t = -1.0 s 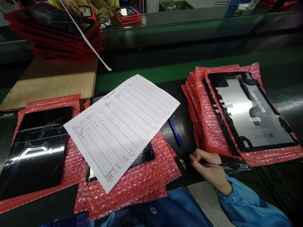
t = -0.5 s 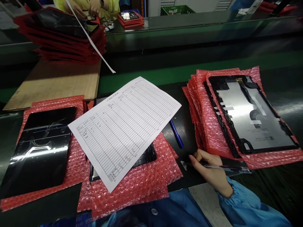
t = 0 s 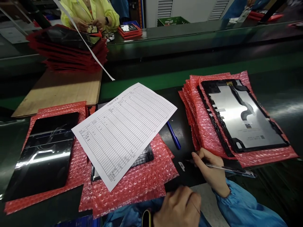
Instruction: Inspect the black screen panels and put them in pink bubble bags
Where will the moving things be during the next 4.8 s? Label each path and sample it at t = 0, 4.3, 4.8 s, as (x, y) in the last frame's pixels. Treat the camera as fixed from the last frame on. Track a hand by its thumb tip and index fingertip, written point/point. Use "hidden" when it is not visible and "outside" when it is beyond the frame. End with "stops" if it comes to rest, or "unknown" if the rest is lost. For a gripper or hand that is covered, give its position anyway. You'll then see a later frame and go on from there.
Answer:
clear pen with black grip: (222, 168) (157, 128) (159, 127)
right hand: (192, 151)/(201, 166) (130, 140)/(143, 145) (132, 142)/(144, 147)

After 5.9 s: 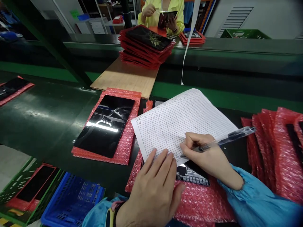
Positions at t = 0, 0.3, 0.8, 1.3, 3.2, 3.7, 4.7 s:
white paper form: (180, 128) (181, 126) (181, 124) (181, 124) (187, 127) (186, 131) hidden
clear pen with black grip: (223, 141) (222, 146) (223, 147) (224, 148) (232, 143) (238, 148) hidden
left hand: (183, 182)/(180, 161) (179, 174)/(177, 157) (175, 171)/(177, 158) (172, 172)/(178, 160) (143, 117)/(150, 124) (158, 125)/(157, 111) unknown
right hand: (181, 144)/(196, 152) (178, 145)/(193, 153) (178, 147)/(194, 154) (179, 146)/(196, 154) (187, 136)/(193, 144) (201, 128)/(196, 122) unknown

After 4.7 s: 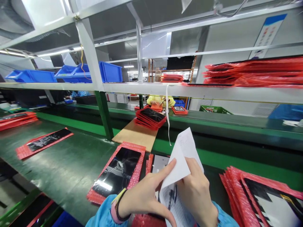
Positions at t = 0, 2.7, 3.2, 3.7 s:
blue pen-shaped tool: hidden (209, 206) (209, 206) (202, 201)
right hand: (181, 168)/(173, 165) outside unknown

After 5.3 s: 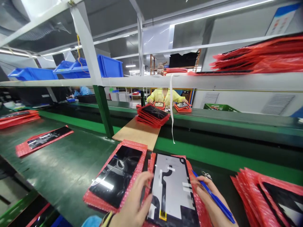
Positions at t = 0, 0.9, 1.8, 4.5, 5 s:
blue pen-shaped tool: (214, 198) (202, 187) (227, 183) (198, 162) (200, 163)
black screen panel with silver back: (172, 190) (167, 186) (176, 158) (166, 133) (169, 136)
left hand: (151, 192)/(152, 175) (162, 170)/(161, 160) (165, 142)/(160, 130) (143, 134)/(145, 134) (140, 132)/(141, 132)
right hand: (198, 187)/(197, 179) (189, 178)/(191, 171) (201, 169)/(219, 192) (188, 163)/(194, 142) (189, 166)/(185, 146)

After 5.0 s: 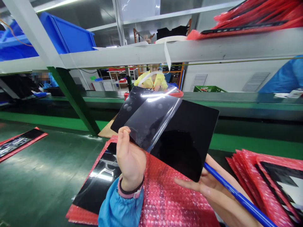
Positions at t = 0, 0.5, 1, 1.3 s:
blue pen-shaped tool: (239, 195) (256, 205) (274, 216) (263, 203)
black screen panel with silver back: (167, 131) (168, 140) (166, 146) (166, 150)
clear protective film: (150, 118) (153, 121) (153, 124) (159, 133)
left hand: (124, 131)/(127, 130) (124, 131)/(127, 132) (126, 128)/(125, 133) (129, 129)/(131, 135)

